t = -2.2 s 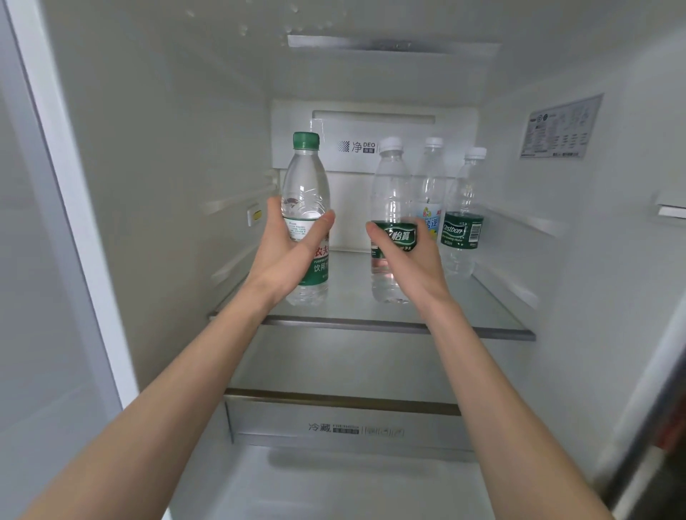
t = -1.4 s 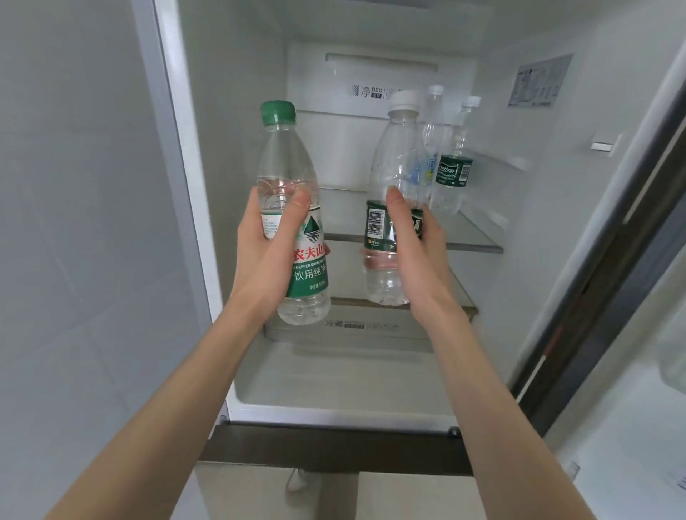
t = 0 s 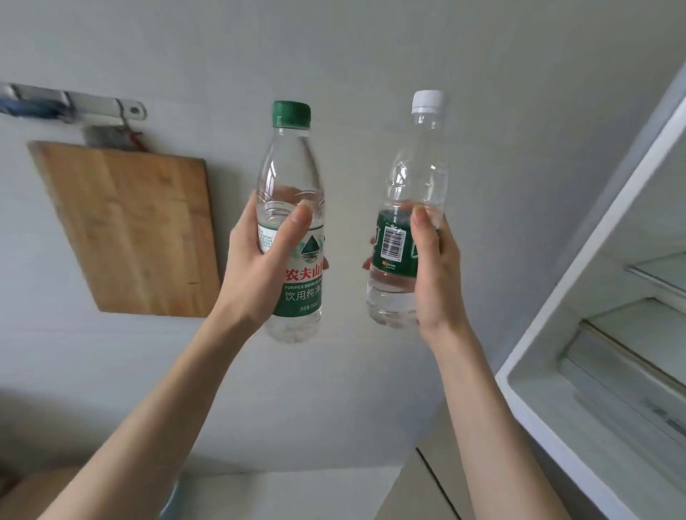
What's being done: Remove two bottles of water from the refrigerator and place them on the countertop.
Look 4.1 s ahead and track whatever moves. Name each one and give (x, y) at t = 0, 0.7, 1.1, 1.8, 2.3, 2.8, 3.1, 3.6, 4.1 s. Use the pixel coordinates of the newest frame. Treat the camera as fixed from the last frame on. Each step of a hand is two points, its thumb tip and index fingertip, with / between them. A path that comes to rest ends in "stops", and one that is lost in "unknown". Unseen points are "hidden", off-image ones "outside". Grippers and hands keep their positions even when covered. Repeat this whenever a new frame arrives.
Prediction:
green-capped water bottle: (290, 223) outside hidden hidden hidden hidden hidden hidden hidden
white-capped bottle with green label: (408, 212) outside outside hidden hidden hidden hidden hidden hidden
left hand: (304, 205)/(305, 205) outside unknown
right hand: (411, 212)/(395, 215) outside outside unknown

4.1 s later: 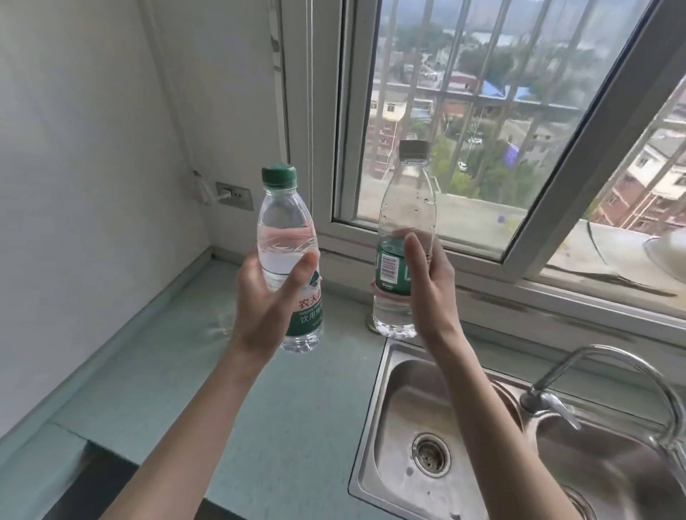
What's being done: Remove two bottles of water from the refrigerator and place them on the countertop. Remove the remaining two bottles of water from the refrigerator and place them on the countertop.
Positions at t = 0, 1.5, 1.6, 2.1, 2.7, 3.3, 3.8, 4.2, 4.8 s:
green-capped water bottle: (288, 261) (306, 326) (305, 326) (306, 327) (307, 329) (307, 329) (307, 329) hidden hidden
white-capped bottle with green label: (404, 241) (348, 328) (346, 329) (337, 329) (335, 329) (335, 329) (335, 329) hidden hidden
left hand: (310, 255)/(308, 245) (320, 328)/(306, 313) (318, 328)/(306, 313) (318, 330)/(303, 307) (278, 266)/(292, 262) (357, 275)/(386, 267) outside unknown
right hand: (404, 233)/(390, 234) (332, 334)/(348, 319) (329, 334)/(346, 319) (318, 335)/(338, 320) (363, 278)/(366, 262) (515, 341)/(502, 298) unknown

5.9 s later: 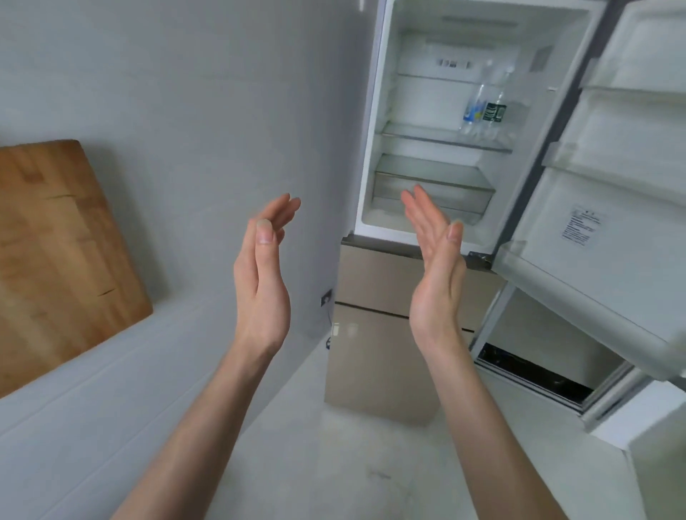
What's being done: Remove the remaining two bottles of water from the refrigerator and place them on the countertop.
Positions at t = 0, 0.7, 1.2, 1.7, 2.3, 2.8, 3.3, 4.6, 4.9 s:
bottle with blue lemon label: (473, 110) (473, 110) (473, 110) (473, 110) (473, 110) (473, 110) (466, 102) (432, 97) (432, 94)
white-capped bottle with green label: (494, 113) (494, 113) (494, 113) (494, 113) (494, 113) (494, 113) (487, 108) (471, 107) (472, 108)
left hand: (260, 226)/(285, 202) (395, 166)/(407, 155) (403, 136)/(411, 131) (414, 97)/(424, 90) (454, 71)/(460, 68) (474, 89)/(468, 81) (476, 101)/(463, 92) (441, 91)/(434, 82) (441, 88)/(435, 81)
right hand: (456, 225)/(416, 191) (499, 178)/(470, 163) (478, 145)/(460, 139) (490, 110)/(479, 98) (508, 80)/(517, 77) (482, 110)/(508, 96) (475, 116)/(503, 98) (454, 111)/(466, 108) (459, 108)/(466, 108)

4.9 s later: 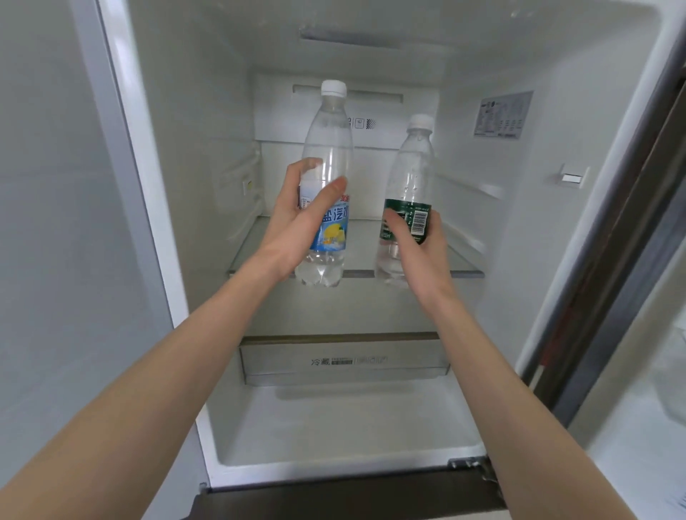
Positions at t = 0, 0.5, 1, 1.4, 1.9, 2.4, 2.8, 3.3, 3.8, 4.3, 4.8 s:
bottle with blue lemon label: (325, 187) (317, 265) (51, 495) hidden hidden hidden hidden hidden hidden hidden hidden
white-capped bottle with green label: (406, 204) (412, 252) (304, 328) hidden hidden hidden hidden hidden hidden hidden hidden
left hand: (341, 181)/(325, 164) (319, 247)/(314, 226) outside/(97, 446) unknown
right hand: (387, 215)/(398, 210) (423, 251)/(403, 266) (340, 349)/(283, 370) unknown

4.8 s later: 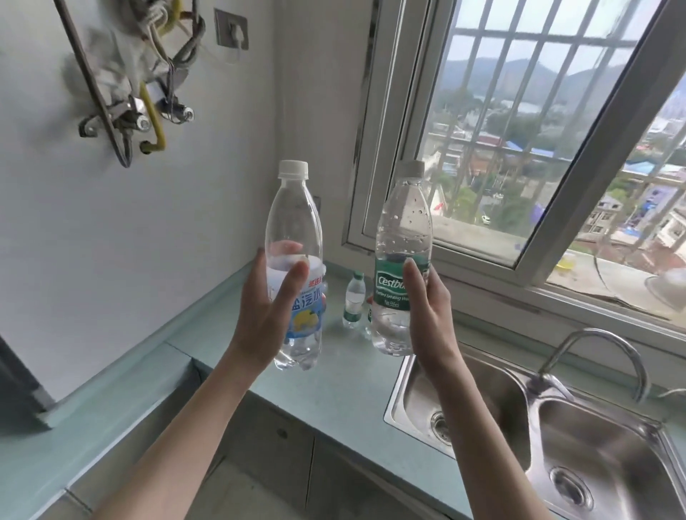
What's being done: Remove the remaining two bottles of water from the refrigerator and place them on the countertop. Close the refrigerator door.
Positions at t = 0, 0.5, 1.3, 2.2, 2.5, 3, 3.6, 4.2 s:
bottle with blue lemon label: (295, 266) (303, 234) (299, 258) (275, 293) stops
white-capped bottle with green label: (402, 261) (380, 233) (353, 263) (311, 307) (308, 307) (305, 298) stops
left hand: (302, 263)/(301, 250) (318, 240)/(303, 229) (312, 265)/(299, 260) (285, 301)/(276, 292) (287, 301)/(277, 286) (288, 300)/(277, 280) (276, 244)/(275, 235) (359, 236)/(372, 231)
right hand: (407, 260)/(390, 257) (382, 223)/(373, 231) (341, 267)/(349, 257) (296, 307)/(308, 299) (293, 308)/(306, 300) (292, 296)/(310, 280) (325, 239)/(334, 240) (431, 244)/(438, 234)

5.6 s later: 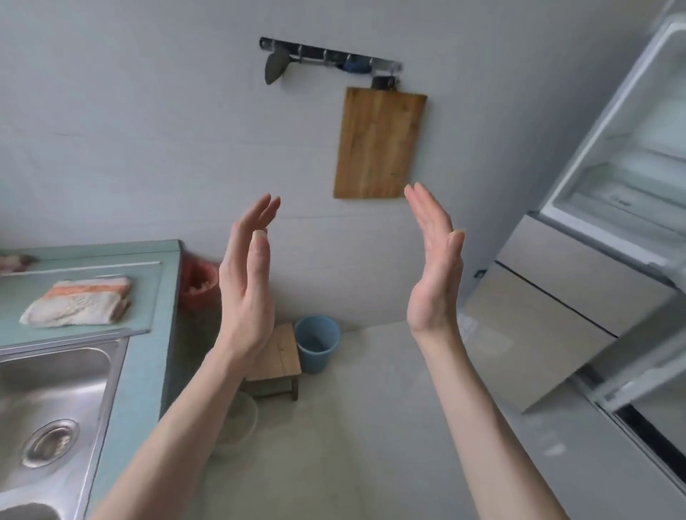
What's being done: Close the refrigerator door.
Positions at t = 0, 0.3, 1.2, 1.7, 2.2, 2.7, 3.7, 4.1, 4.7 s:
refrigerator door: hidden outside outside outside outside outside outside outside (684, 145)
left hand: (257, 230)/(269, 199) (383, 210)/(392, 189) (648, 204)/(657, 194) outside outside outside outside (665, 183)/(670, 174) (598, 157)/(590, 143)
right hand: (460, 223)/(415, 188) (596, 230)/(541, 193) outside outside outside outside outside outside outside/(679, 168)

